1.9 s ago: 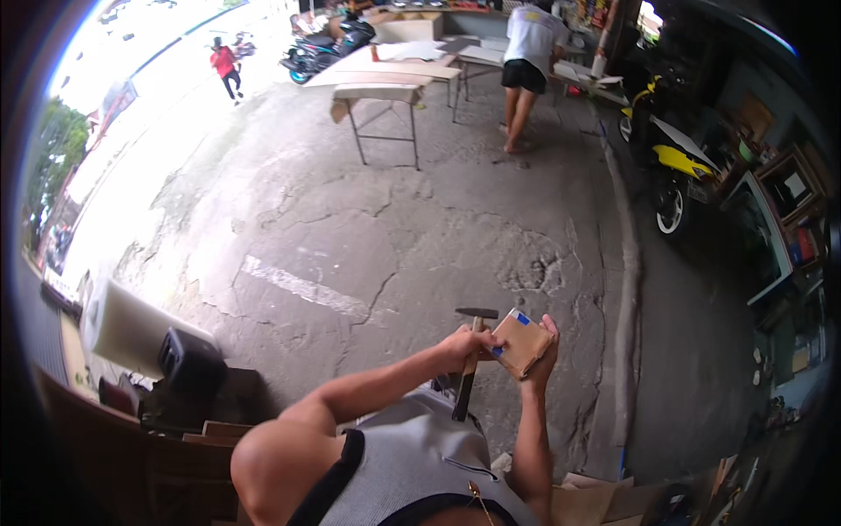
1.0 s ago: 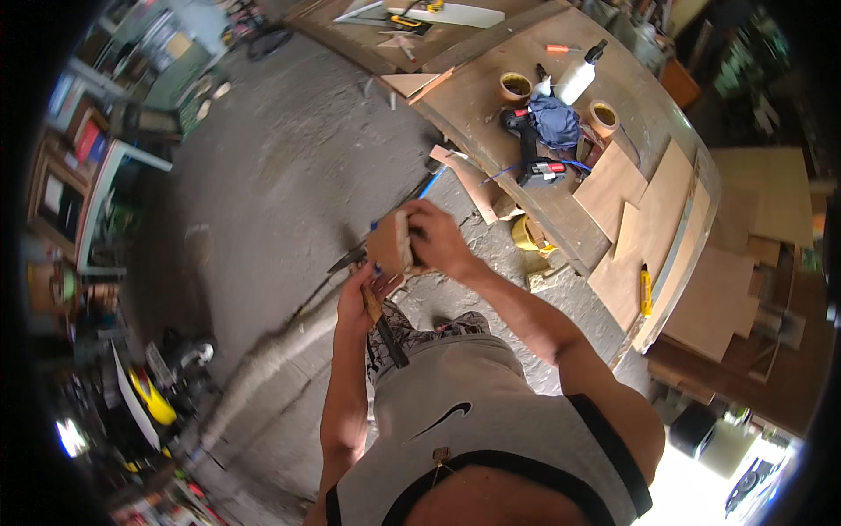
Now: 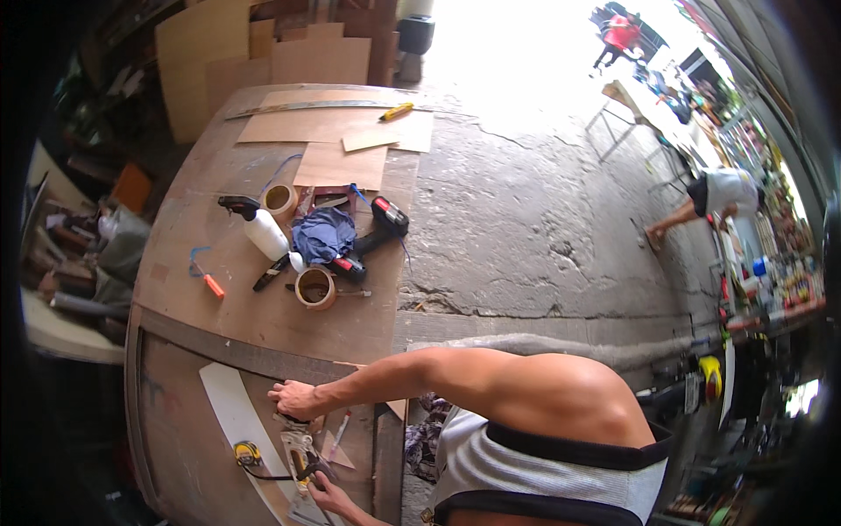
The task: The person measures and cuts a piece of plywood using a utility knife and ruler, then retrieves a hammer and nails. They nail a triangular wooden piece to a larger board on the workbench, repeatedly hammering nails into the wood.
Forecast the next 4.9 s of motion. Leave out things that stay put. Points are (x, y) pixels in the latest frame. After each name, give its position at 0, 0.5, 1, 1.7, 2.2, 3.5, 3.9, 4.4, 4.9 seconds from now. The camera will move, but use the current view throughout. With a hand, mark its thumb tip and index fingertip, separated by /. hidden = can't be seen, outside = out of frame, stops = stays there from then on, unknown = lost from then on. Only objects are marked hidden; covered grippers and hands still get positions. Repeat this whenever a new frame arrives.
hammer with wooden handle: (319, 484) (313, 467) (309, 473) (360, 490) (444, 365) (480, 362) stops
left hand: (314, 471)/(313, 479) (314, 463)/(299, 460) (310, 467)/(295, 465) (360, 484)/(339, 481) (421, 363)/(408, 354) (359, 330)/(357, 323) (358, 333)/(351, 325) (346, 338)/(341, 329) (351, 338)/(349, 336)
right hand: (291, 416)/(290, 411) (292, 399)/(292, 394) (319, 377)/(316, 372) (398, 316)/(399, 313) (440, 386)/(434, 378) (470, 378)/(474, 372) (472, 376)/(476, 371) (469, 377)/(473, 373) (466, 380)/(469, 376)

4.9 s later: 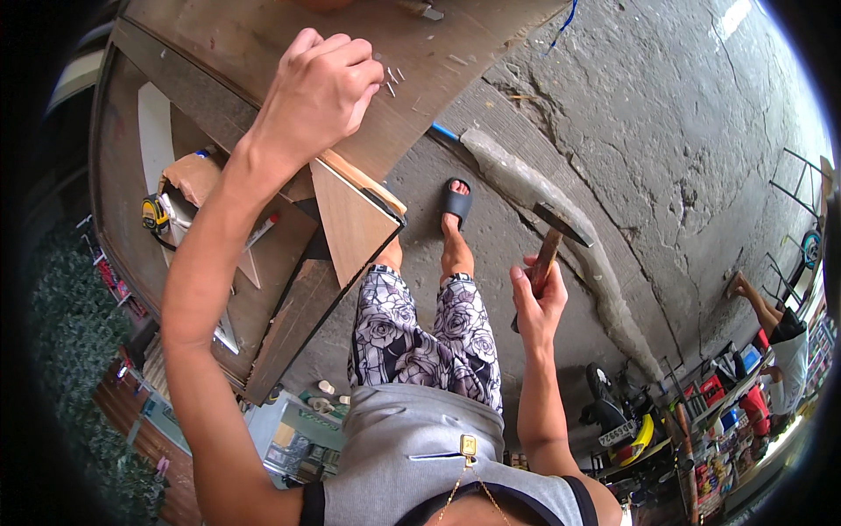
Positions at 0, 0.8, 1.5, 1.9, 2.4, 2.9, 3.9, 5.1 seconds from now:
hammer with wooden handle: (547, 255) (491, 257) (427, 140) (367, 124) (353, 132) (362, 188) (360, 235) (350, 151)
small steel nail: (378, 84) hidden hidden (319, 215) (319, 222) (324, 219) (323, 217) (317, 221)
left hand: (369, 83)/(368, 77) (300, 488)/(292, 471) (291, 308)/(285, 316) (318, 222)/(313, 220) (318, 228)/(315, 226) stops
right hand: (513, 269)/(522, 263) (442, 288)/(462, 272) (373, 185)/(423, 162) (344, 186)/(380, 145) (339, 192)/(372, 153) (363, 225)/(373, 215) (370, 255)/(350, 222) (344, 192)/(367, 165)

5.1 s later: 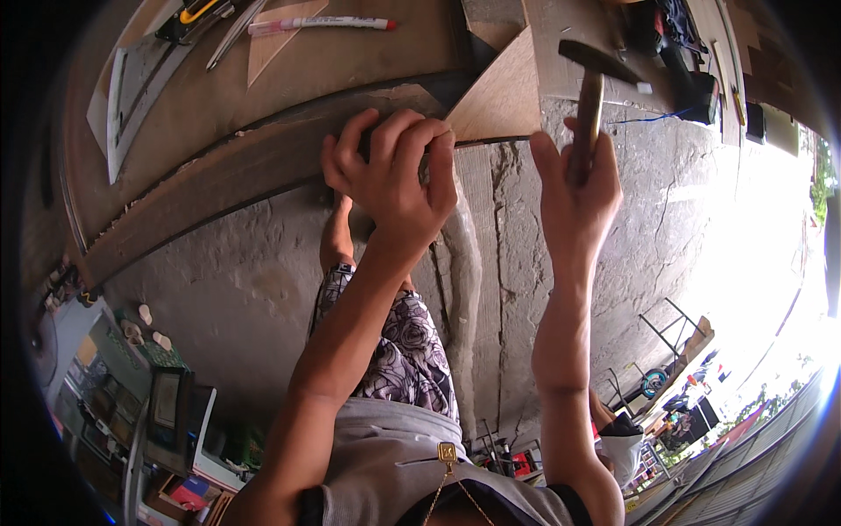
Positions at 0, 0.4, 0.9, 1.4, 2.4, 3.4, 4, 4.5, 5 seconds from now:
hammer with wooden handle: (587, 118) (580, 89) (582, 94) (585, 142) (574, 120) stops
left hand: (442, 135)/(442, 131) (443, 101)/(418, 68) (486, 72)/(506, 40) (492, 73)/(518, 27) (487, 77)/(521, 26) unknown
right hand: (532, 137)/(562, 136) (516, 108)/(556, 105) (513, 109)/(557, 103) (576, 153)/(577, 126) (525, 135)/(565, 106) stops

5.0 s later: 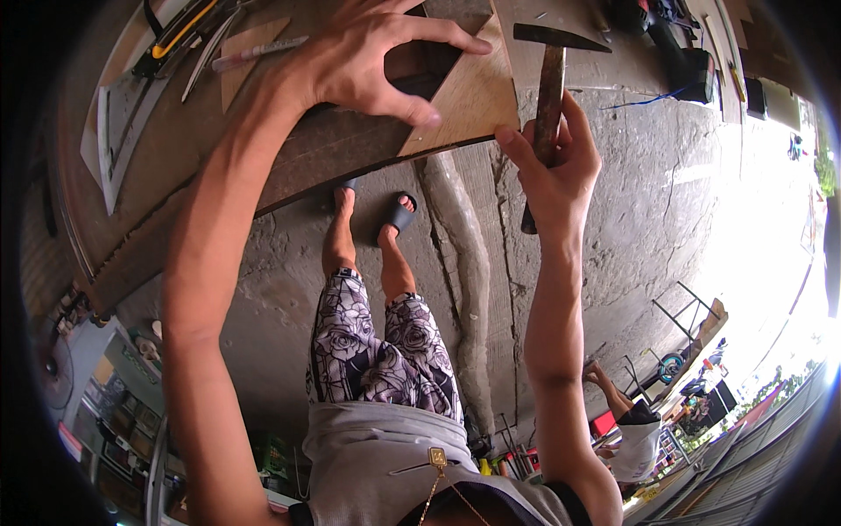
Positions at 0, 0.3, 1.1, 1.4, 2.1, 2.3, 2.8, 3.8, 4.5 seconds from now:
hammer with wooden handle: (549, 105) (552, 134) (551, 110) (558, 125) (504, 197) (494, 188) (496, 190) (478, 189) (479, 193)
right hand: (497, 132)/(544, 91) (517, 168)/(547, 129) (504, 122)/(531, 113) (525, 153)/(546, 122) (495, 219)/(515, 167) (493, 218)/(509, 166) (495, 219)/(511, 169) (490, 216)/(497, 177) (493, 221)/(504, 175)

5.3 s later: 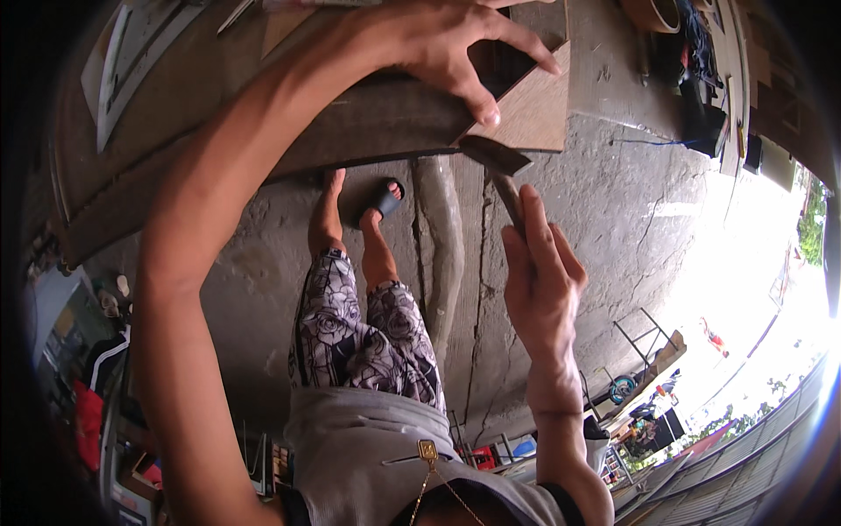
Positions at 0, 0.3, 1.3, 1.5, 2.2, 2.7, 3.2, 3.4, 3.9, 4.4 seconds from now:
hammer with wooden handle: (510, 201) (559, 211) (602, 99) (615, 125) (633, 203) (608, 169) (647, 184) (644, 186) (631, 199) (615, 190)
small steel nail: hidden hidden hidden hidden hidden (634, 108) (621, 155) (611, 185) (566, 227) (499, 71)
right hand: (512, 232)/(527, 185) (539, 225)/(554, 205) (540, 96)/(574, 93) (540, 104)/(595, 123) (572, 179)/(618, 198) (533, 156)/(594, 163) (589, 153)/(618, 159) (580, 197)/(608, 190) (554, 234)/(587, 214) (536, 198)/(572, 197)

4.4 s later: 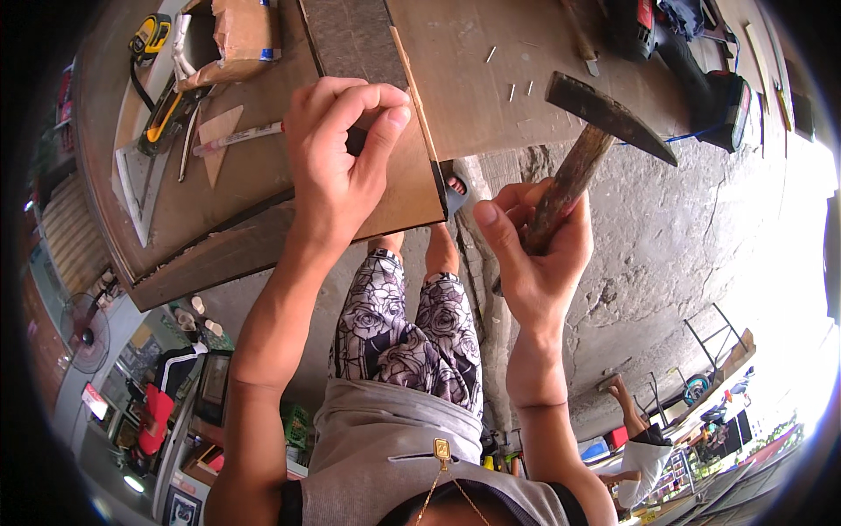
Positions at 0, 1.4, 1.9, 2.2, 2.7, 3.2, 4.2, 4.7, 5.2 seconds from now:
hammer with wooden handle: (569, 184) (476, 183) (490, 185) (475, 192) (472, 175) (455, 168) (449, 161) (438, 167) (568, 258)
small steel nail: (409, 103) (368, 113) (368, 112) (369, 114) (350, 116) (350, 116) hidden hidden hidden
left hand: (402, 111)/(398, 104) (367, 121)/(366, 115) (368, 122)/(366, 116) (368, 122)/(363, 116) (345, 131)/(316, 113) (351, 136)/(319, 125) (349, 134)/(320, 135) (353, 135)/(325, 133) (425, 99)/(426, 72)
right hand: (476, 206)/(520, 199) (491, 235)/(472, 170) (485, 235)/(481, 170) (481, 234)/(476, 171) (490, 234)/(478, 174) (484, 237)/(475, 184) (490, 227)/(473, 167) (476, 221)/(450, 157) (526, 275)/(533, 277)

